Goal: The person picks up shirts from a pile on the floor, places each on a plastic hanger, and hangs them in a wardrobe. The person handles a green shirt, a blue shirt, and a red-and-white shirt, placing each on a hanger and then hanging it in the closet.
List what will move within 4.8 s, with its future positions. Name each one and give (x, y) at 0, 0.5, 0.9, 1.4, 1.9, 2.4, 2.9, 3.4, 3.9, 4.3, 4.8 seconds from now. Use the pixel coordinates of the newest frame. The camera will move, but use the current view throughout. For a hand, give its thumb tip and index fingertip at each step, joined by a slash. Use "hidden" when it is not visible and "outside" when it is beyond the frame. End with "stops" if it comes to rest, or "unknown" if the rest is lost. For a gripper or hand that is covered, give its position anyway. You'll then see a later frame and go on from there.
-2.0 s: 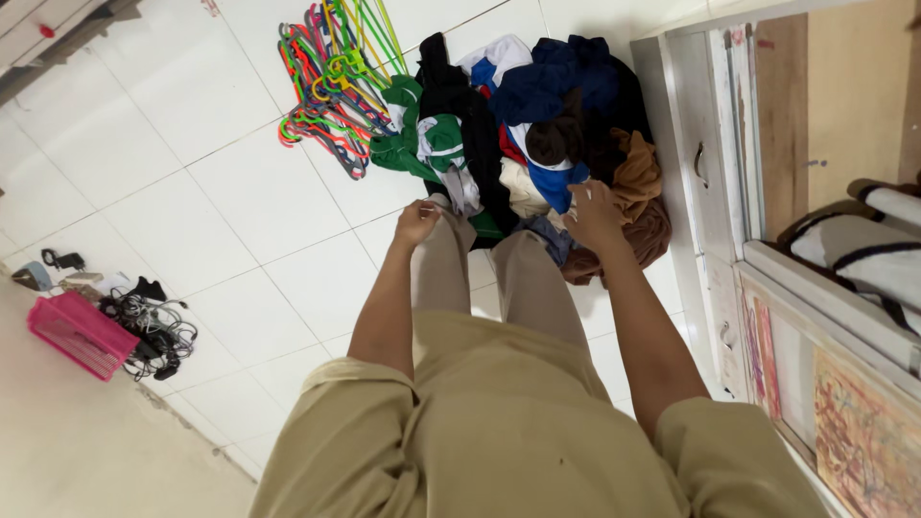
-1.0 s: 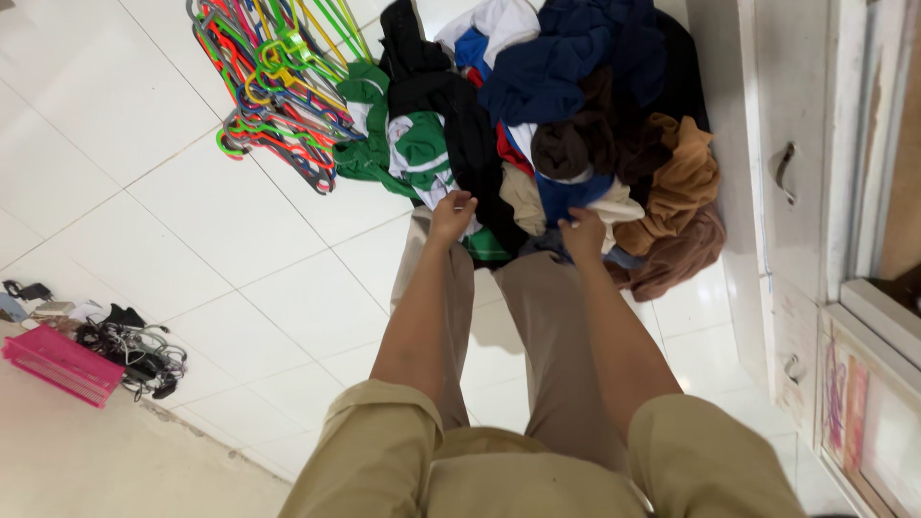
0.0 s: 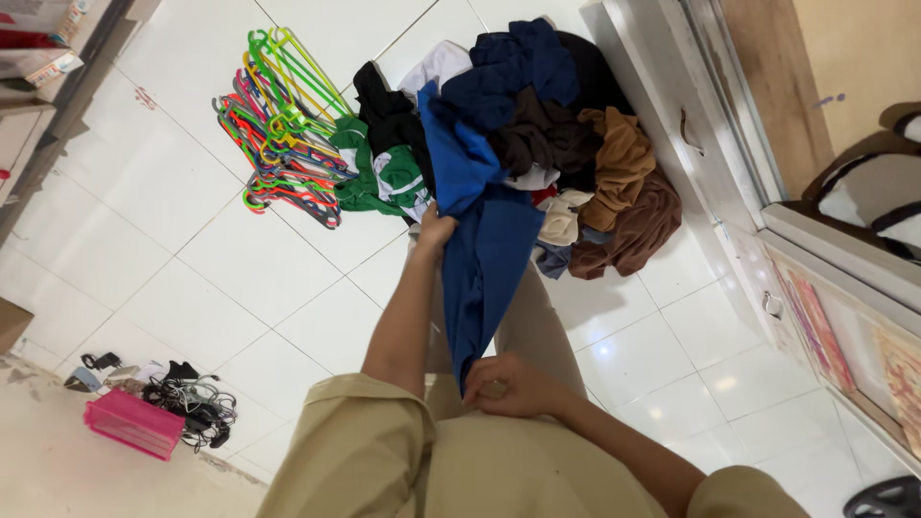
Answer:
blue button-up shirt: (478, 230) (433, 203) (433, 267) (401, 399) (409, 356) outside outside outside (552, 402) (405, 346) (463, 394)
left hand: (459, 217)/(449, 200) (447, 251)/(460, 224) (388, 319)/(430, 290) (367, 395)/(431, 359) (346, 462)/(369, 408) outside outside (259, 447)/(227, 445) (461, 261)/(466, 267) (512, 332)/(506, 331) (414, 463)/(418, 436)
right hand: (476, 394)/(470, 388) (538, 260)/(534, 238) (511, 238)/(530, 176) (488, 258)/(471, 209) (491, 270)/(488, 247) outside/(384, 511) outside outside outside (535, 406)/(576, 374) (542, 317)/(533, 264)

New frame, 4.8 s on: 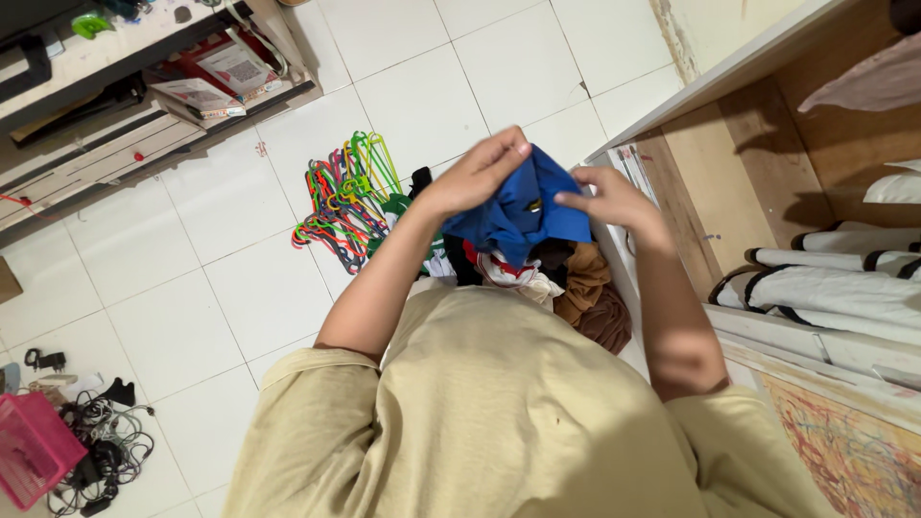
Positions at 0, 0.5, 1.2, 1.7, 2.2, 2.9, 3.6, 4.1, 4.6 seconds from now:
blue button-up shirt: (521, 209) (538, 209) (552, 206) (582, 198) (601, 169) (601, 176) (532, 195) (471, 206) (461, 194)
left hand: (529, 146)/(520, 164) (464, 165)/(465, 158) (483, 208)/(471, 203) (511, 184)/(522, 188) (517, 222)/(520, 216) (553, 212)/(552, 184) (502, 219)/(497, 214) (465, 212)/(458, 216) (444, 204)/(444, 210)
right hand: (563, 200)/(560, 180) (619, 171)/(586, 176) (680, 188)/(648, 191) (712, 143)/(658, 151) (732, 100)/(675, 114) (715, 114)/(669, 131) (570, 168)/(569, 184) (460, 166)/(458, 159) (435, 192)/(433, 186)

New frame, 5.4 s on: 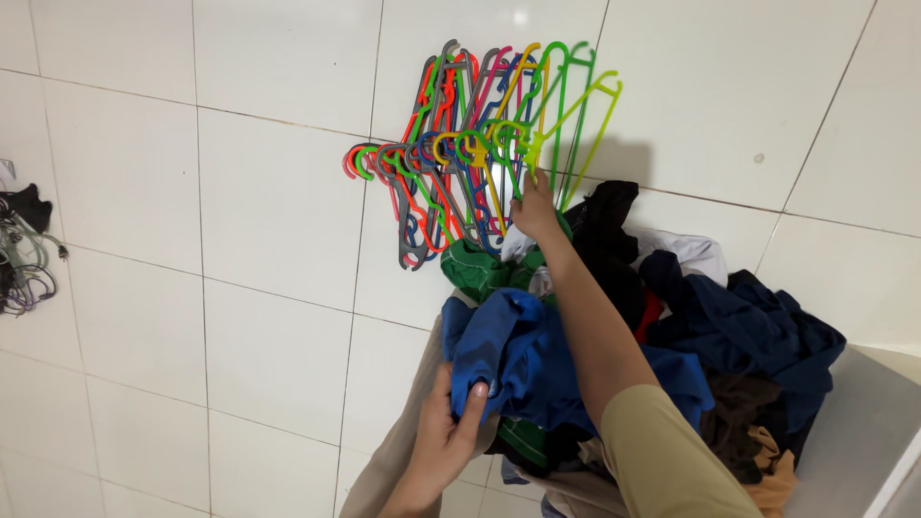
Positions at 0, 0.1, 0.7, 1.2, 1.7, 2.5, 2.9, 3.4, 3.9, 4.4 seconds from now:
blue button-up shirt: (532, 360) (529, 358) (528, 369) outside outside hidden hidden hidden hidden hidden
lime yellow plastic hanger: (567, 144) (575, 148) (633, 212) outside hidden hidden hidden hidden hidden hidden
left hand: (482, 384)/(478, 382) (484, 382)/(479, 381) (479, 391)/(472, 373) outside/(508, 508) outside unknown
right hand: (514, 200)/(528, 170) (517, 196)/(530, 169) (605, 221)/(661, 192) (611, 495)/(757, 410) outside unknown

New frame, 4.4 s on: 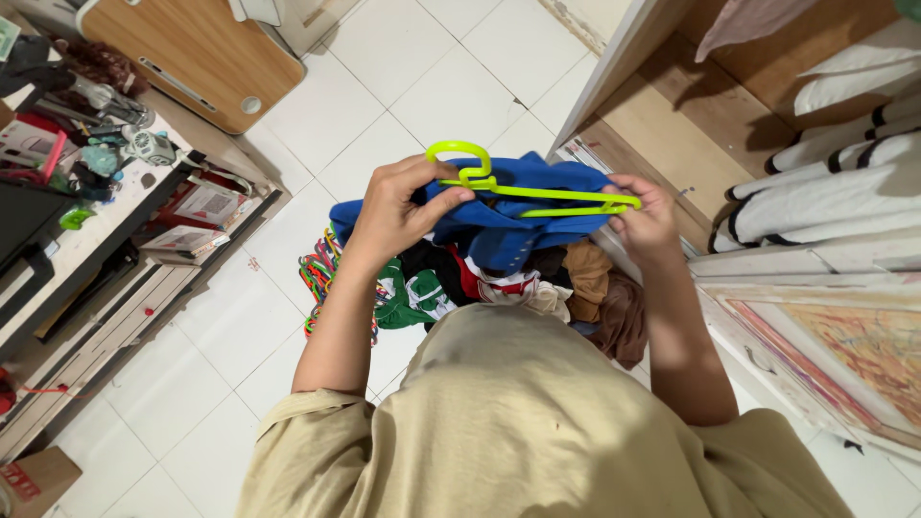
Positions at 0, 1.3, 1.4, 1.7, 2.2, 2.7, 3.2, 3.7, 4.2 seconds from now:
blue button-up shirt: (504, 216) (575, 236) (579, 231) (569, 218) (618, 189) (642, 213) (614, 215) (608, 223) (639, 210)
lime yellow plastic hanger: (489, 190) (566, 194) (565, 183) (555, 184) (656, 140) (697, 130) (670, 158) (686, 206) (667, 154)
left hand: (471, 194)/(456, 176) (557, 199)/(537, 194) (556, 193)/(538, 187) (550, 191)/(530, 171) (562, 150)/(548, 133) (600, 112)/(603, 113) (615, 145)/(605, 92) (705, 177)/(725, 181) (645, 147)/(635, 127)
right hand: (612, 196)/(609, 179) (699, 244)/(698, 241) (683, 249)/(686, 245) (699, 244)/(724, 219) (723, 221)/(735, 218) (743, 230)/(751, 237) (737, 245)/(738, 246) (691, 245)/(698, 239) (722, 273)/(766, 225)

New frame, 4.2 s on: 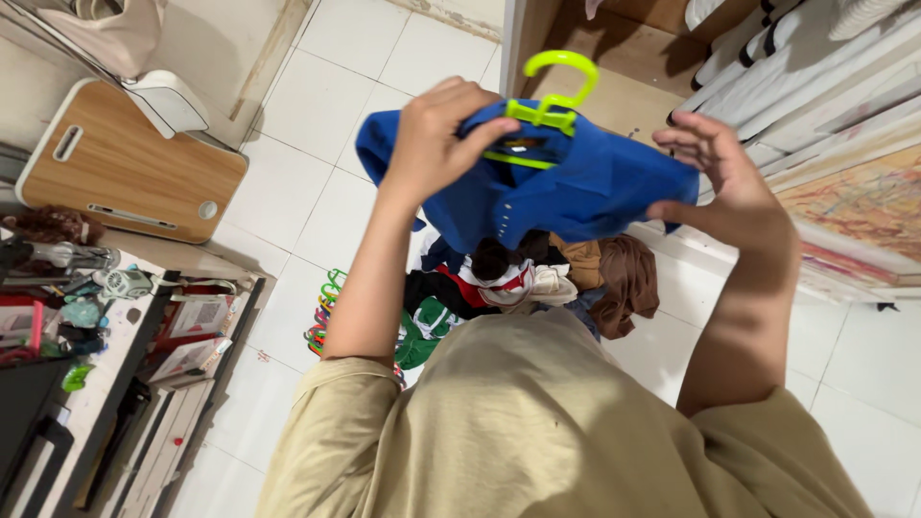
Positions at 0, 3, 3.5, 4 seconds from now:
blue button-up shirt: (540, 180) outside outside outside
left hand: (516, 125)/(501, 111) outside outside outside

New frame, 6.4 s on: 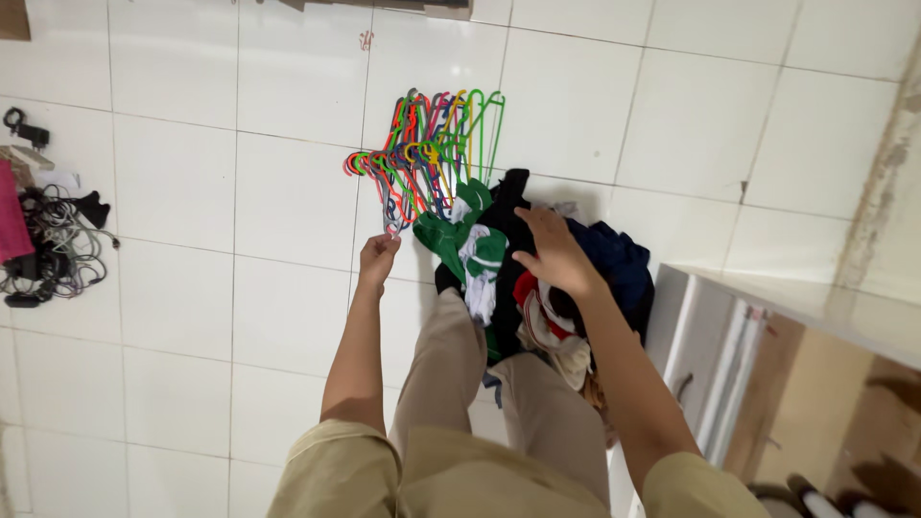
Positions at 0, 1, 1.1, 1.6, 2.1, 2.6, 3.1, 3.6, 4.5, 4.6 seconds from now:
bunch of colorful plastic hangers: (426, 155) (449, 158) (448, 157) (438, 155) (453, 155) (496, 181) (555, 283) (610, 387) (753, 399) (751, 398)
left hand: (399, 239)/(392, 238) (421, 204)/(389, 209) (423, 200)/(393, 207) (439, 197)/(430, 193) (447, 192)/(439, 178) (477, 223)/(476, 206) (516, 310)/(524, 292) (564, 385)/(583, 368) (717, 377)/(730, 367) (714, 373)/(730, 363)
right hand: (516, 258)/(520, 211) (465, 188)/(488, 152) (461, 186)/(489, 152) (440, 197)/(457, 169) (450, 191)/(459, 168) (481, 224)/(498, 199) (521, 317)/(547, 299) (571, 396)/(596, 401) (715, 404)/(734, 415) (711, 401)/(733, 416)

